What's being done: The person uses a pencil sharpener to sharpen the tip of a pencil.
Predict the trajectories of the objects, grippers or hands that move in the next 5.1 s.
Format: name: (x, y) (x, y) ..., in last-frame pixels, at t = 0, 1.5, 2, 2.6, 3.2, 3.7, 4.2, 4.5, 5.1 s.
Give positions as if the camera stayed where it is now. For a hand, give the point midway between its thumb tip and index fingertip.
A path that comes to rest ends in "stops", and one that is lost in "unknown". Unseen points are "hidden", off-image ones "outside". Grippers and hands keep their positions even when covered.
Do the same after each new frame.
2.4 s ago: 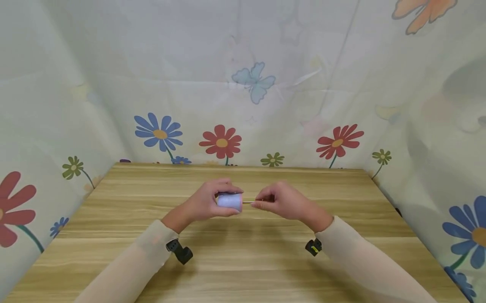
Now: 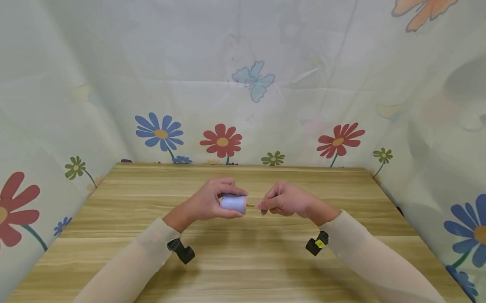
right hand: (255, 210) (252, 204) (251, 208) (252, 201) (254, 208) (252, 202) (252, 210) (250, 209) (255, 210)

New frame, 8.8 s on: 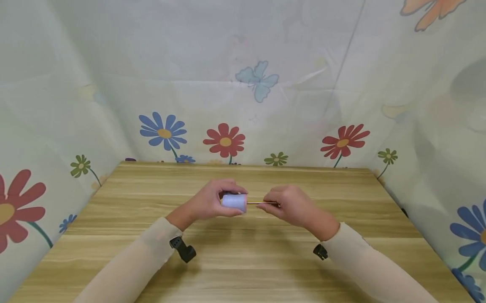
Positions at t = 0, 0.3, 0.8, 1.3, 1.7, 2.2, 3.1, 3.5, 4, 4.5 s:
right hand: (257, 209) (257, 214) (257, 204) (259, 199) (260, 205) (258, 199) (259, 201) (259, 204) (259, 203) (258, 207)

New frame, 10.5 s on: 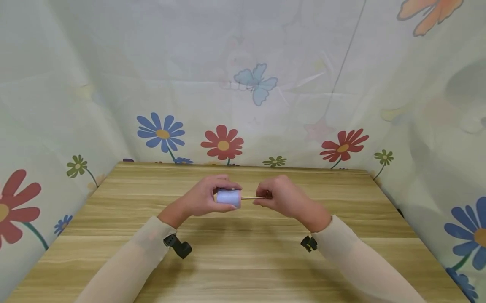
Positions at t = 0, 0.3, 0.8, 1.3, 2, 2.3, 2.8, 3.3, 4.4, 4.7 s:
yellow pencil: (255, 198) (253, 200) (255, 197) (254, 202) (254, 200) (255, 200) (260, 200) (264, 198) (267, 203) (268, 205)
left hand: (235, 199) (234, 201) (235, 198) (235, 200) (233, 201) (231, 200) (226, 194) (224, 190) (228, 196) (229, 196)
right hand: (250, 202) (249, 205) (250, 201) (251, 205) (250, 206) (252, 205) (258, 203) (261, 202) stops

